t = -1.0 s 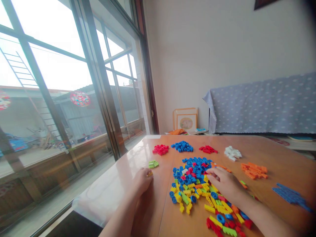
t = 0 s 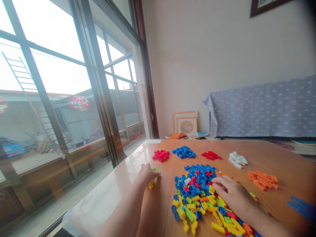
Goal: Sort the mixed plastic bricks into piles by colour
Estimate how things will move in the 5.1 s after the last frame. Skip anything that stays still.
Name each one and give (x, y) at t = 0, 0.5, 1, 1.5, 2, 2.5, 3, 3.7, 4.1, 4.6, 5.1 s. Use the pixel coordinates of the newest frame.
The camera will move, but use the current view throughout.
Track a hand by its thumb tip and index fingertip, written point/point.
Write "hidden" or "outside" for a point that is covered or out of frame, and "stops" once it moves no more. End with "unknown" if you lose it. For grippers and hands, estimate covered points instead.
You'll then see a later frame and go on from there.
small yellow brick: (151, 185) (151, 185) (151, 185) (151, 185) (151, 185) (155, 180) (157, 177) stops
bunch of lime green bricks: (155, 171) (155, 167) (159, 164) (166, 165) stops
left hand: (160, 174)/(151, 169) (159, 169)/(153, 167) (162, 168)/(157, 165) (170, 169)/(165, 164) (154, 169)/(154, 169) (153, 181)/(156, 177) (158, 177)/(159, 172) (179, 186)/(184, 183) (184, 180)/(185, 176) (182, 169)/(181, 167) (184, 162)/(184, 161)
right hand: (215, 185)/(212, 185) (215, 185)/(211, 186) (214, 185)/(211, 185) (215, 184)/(211, 184) (217, 183)/(213, 183) (217, 185)/(214, 185) (218, 183)/(215, 185) (226, 177)/(225, 183) (224, 177)/(223, 180) (223, 178)/(223, 184) (222, 177)/(222, 184)

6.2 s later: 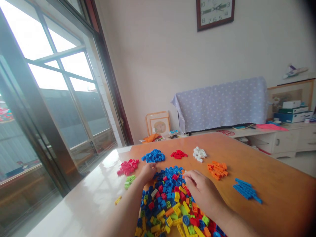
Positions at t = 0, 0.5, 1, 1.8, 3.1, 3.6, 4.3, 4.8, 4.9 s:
small yellow brick: hidden hidden hidden (172, 195) (123, 205) (119, 204) stops
left hand: (157, 170)/(158, 167) (169, 183)/(168, 177) (173, 200)/(175, 186) (173, 198)/(178, 192) (125, 208)/(128, 201) (125, 206)/(125, 195) (120, 206)/(125, 197) (147, 215)/(150, 203) (150, 225)/(153, 208)
right hand: (189, 179)/(185, 180) (194, 181)/(187, 179) (190, 193)/(185, 190) (186, 194)/(183, 193) (181, 193)/(185, 203) (180, 194)/(183, 202) (181, 194)/(184, 202) (182, 192)/(187, 201) (182, 191)/(187, 200)

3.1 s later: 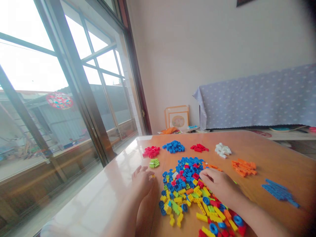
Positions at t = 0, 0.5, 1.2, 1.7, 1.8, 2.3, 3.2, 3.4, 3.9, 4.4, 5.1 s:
small yellow brick: (196, 181) (196, 181) (196, 181) (196, 181) (196, 181) (197, 182) (194, 176) (190, 179) (167, 177) (149, 175) (148, 175)
left hand: (152, 179)/(154, 175) (151, 178)/(151, 170) (148, 177)/(151, 172) (172, 186)/(174, 179) (174, 193)/(177, 182) (175, 181)/(178, 181) (181, 181)/(183, 178) (186, 187)/(186, 178) (173, 181)/(175, 178) (149, 180)/(151, 173) (156, 174)/(158, 171)
right hand: (204, 175)/(206, 184) (202, 176)/(204, 183) (203, 177)/(205, 184) (204, 175)/(208, 183) (204, 174)/(208, 183) (205, 181)/(203, 182) (195, 173)/(196, 182) (192, 177)/(193, 186) (191, 181)/(194, 190) (193, 181)/(197, 190) (200, 174)/(200, 180)

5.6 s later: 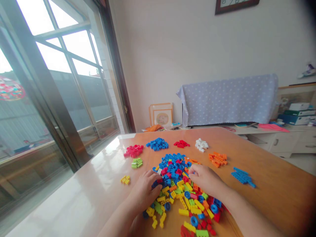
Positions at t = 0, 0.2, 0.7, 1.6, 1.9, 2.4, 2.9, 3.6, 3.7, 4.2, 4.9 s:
small pink-red brick: hidden (185, 178) (187, 166) (173, 180) (145, 170) (123, 161) hidden hidden hidden hidden hidden
left hand: (161, 186)/(164, 182) (162, 184)/(165, 181) (163, 183)/(166, 180) (174, 185)/(175, 181) (131, 159)/(130, 158) (124, 163)/(123, 161) unknown
right hand: (192, 175)/(192, 178) (187, 181)/(189, 180) (188, 168)/(189, 171) (177, 177)/(177, 184) (181, 171)/(182, 178) (183, 166)/(184, 175) (184, 165)/(186, 174) (190, 160)/(189, 167) (191, 159)/(190, 166) (188, 167)/(187, 170) (189, 177)/(184, 173)

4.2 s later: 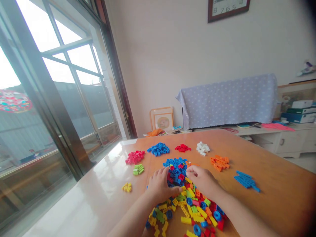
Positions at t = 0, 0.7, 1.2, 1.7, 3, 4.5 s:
left hand: (181, 191)/(172, 168) (174, 181)/(178, 179) (174, 179)/(178, 173) (172, 179)/(174, 172) (175, 180)/(177, 175) (155, 151)/(153, 148)
right hand: (189, 173)/(189, 176) (190, 183)/(185, 179) (190, 179)/(186, 177) (191, 179)/(188, 176) (185, 180)/(182, 177) (187, 176)/(182, 174)

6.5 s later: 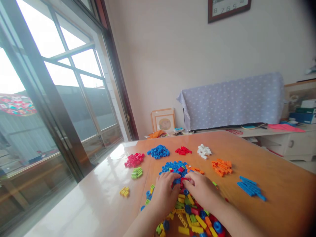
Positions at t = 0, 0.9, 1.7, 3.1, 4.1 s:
small pink-red brick: (183, 180) (147, 162) (125, 169) hidden hidden
left hand: (178, 186)/(181, 180) (149, 165)/(147, 167) (126, 172)/(126, 170) (128, 165)/(127, 163) (163, 187)/(165, 190)
right hand: (185, 180)/(186, 184) (182, 183)/(186, 192) (183, 179)/(189, 186) (192, 173)/(192, 179) (193, 185)/(195, 188)

